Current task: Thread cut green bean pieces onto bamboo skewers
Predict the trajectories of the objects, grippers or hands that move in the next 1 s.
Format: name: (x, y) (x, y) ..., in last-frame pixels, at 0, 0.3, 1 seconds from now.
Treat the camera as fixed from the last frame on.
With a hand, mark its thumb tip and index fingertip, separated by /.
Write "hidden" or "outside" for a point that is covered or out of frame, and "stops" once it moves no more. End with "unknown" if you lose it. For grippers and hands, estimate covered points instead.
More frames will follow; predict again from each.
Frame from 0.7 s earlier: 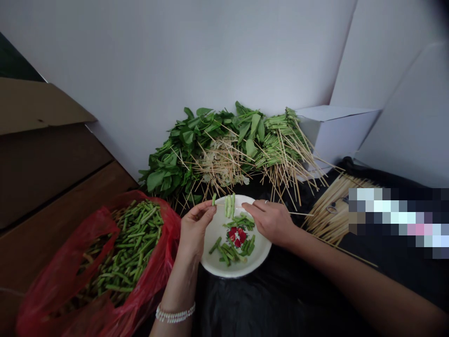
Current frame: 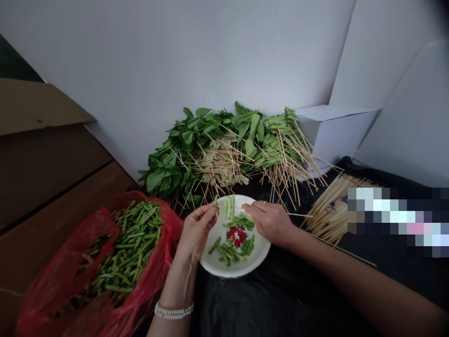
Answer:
left hand: (216, 209)/(215, 206) (217, 209)/(215, 207) (224, 212)/(221, 212)

